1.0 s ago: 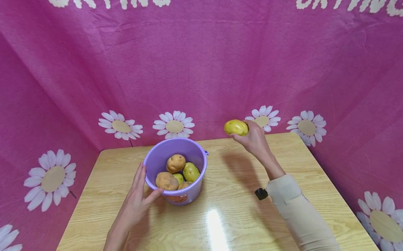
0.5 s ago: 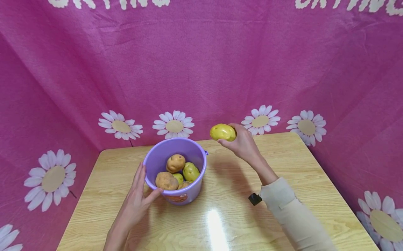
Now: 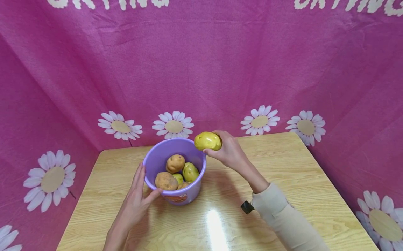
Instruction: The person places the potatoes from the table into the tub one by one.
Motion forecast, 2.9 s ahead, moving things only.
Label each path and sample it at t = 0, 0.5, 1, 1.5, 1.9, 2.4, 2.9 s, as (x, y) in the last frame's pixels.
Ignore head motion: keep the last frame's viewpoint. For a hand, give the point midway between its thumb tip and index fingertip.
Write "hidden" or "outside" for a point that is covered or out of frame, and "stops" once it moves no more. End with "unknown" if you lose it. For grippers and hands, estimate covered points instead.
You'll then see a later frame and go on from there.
glossy yellow potato: (208, 142) (196, 149) (190, 157) (187, 175) stops
right hand: (210, 142) (200, 149) (194, 155) (191, 159) stops

